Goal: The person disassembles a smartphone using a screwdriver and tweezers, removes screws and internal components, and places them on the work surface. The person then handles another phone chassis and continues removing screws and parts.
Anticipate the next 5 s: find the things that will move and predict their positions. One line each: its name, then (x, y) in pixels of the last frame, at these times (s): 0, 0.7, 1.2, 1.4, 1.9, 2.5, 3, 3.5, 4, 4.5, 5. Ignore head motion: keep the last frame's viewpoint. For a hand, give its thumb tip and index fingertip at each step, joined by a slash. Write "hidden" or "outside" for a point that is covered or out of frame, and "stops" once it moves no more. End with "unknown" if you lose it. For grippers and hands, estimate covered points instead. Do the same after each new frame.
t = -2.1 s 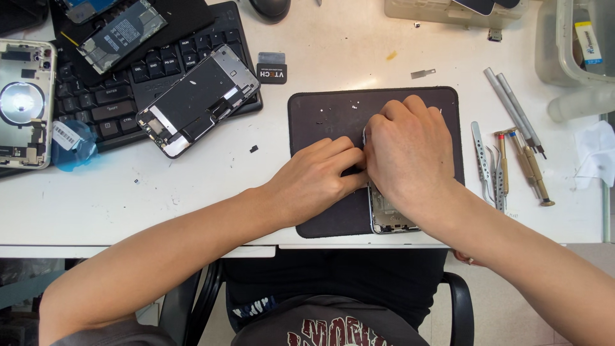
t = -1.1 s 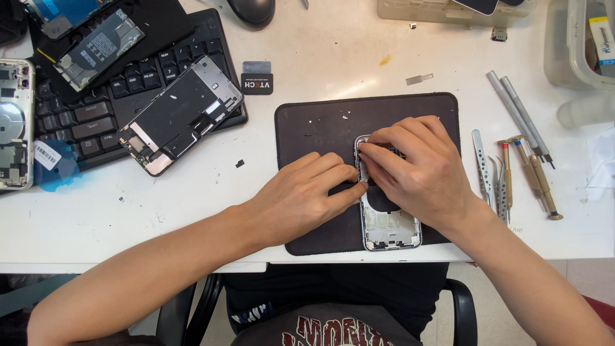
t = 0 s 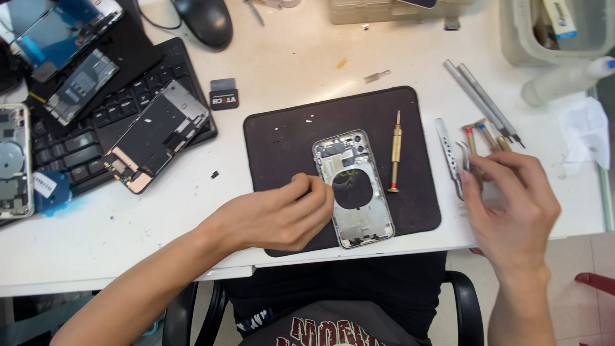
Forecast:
silver phone chassis with round hole: (354, 188) (347, 204) (351, 202) (348, 202) (347, 204) (346, 209) (335, 206) (329, 202) (325, 204) stops
curved silver tweezers with perforated handle: (449, 157) (441, 155) (480, 183) (467, 185) (460, 176) (400, 217) (339, 221) (340, 224) (338, 222) (334, 221) (333, 218)
left hand: (306, 198)/(315, 183) (327, 243)/(327, 226) (316, 229)/(314, 184) (305, 235)/(327, 168) (306, 236)/(334, 165) (300, 234)/(328, 169) (299, 227)/(317, 170) (297, 231)/(313, 170) (297, 235)/(313, 171) (296, 237)/(313, 173) (297, 237)/(313, 176)
right hand: (466, 175)/(477, 158) (440, 180)/(448, 157) (489, 194)/(512, 179) (480, 195)/(493, 181) (454, 186)/(461, 165) (402, 230)/(393, 206) (343, 233)/(326, 212) (345, 233)/(327, 211) (340, 233)/(324, 212) (334, 228)/(321, 210) (332, 227)/(319, 211)

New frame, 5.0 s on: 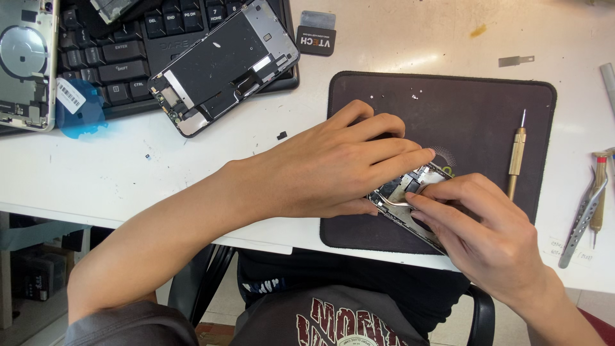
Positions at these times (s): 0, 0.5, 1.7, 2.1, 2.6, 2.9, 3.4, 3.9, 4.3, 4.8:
curved silver tweezers with perforated handle: (406, 204) (409, 204) (424, 194) (427, 195) (442, 222) (438, 220) (434, 220) (432, 211) (439, 212) (442, 209)
left hand: (374, 219)/(428, 159) (376, 220)/(428, 161) (377, 219)/(430, 161) (374, 218)/(429, 161) (372, 217)/(440, 143) (374, 219)/(441, 142) (374, 218)/(441, 146) stops
right hand: (416, 218)/(411, 198) (419, 217)/(409, 195) (429, 205)/(432, 187) (434, 205)/(438, 186) (424, 192)/(432, 171) (425, 192)/(431, 176) (424, 192)/(431, 178) (418, 192)/(431, 181) (420, 193)/(430, 178) (422, 190)/(430, 174)

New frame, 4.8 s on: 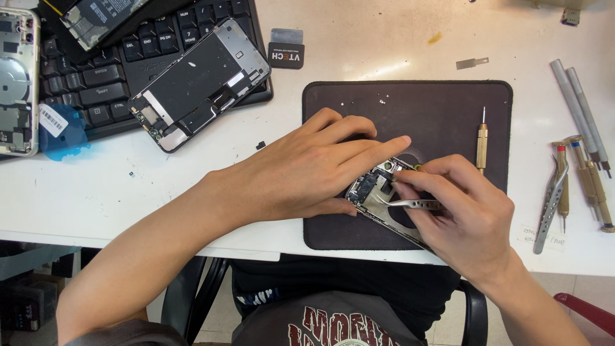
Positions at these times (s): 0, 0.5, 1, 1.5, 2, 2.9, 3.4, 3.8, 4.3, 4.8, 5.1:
curved silver tweezers with perforated handle: (415, 204) (417, 204) (417, 203) (424, 199) (422, 200) (395, 193) (391, 190) (394, 193) (389, 195) stops
right hand: (396, 187)/(401, 172) (404, 195)/(405, 175) (398, 194)/(404, 173) (408, 195)/(413, 172) (420, 208)/(424, 182) (402, 202)/(401, 184) (402, 202)/(398, 184) (399, 202)/(399, 183) (399, 207)/(395, 190) stops

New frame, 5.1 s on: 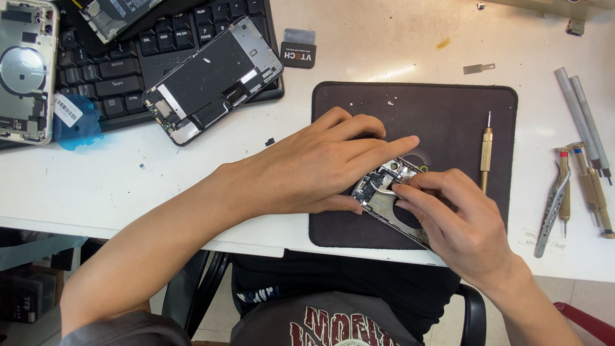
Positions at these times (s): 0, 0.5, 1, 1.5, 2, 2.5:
curved silver tweezers with perforated handle: (394, 193) (396, 196) (393, 196) (409, 192) (396, 194) (396, 198)

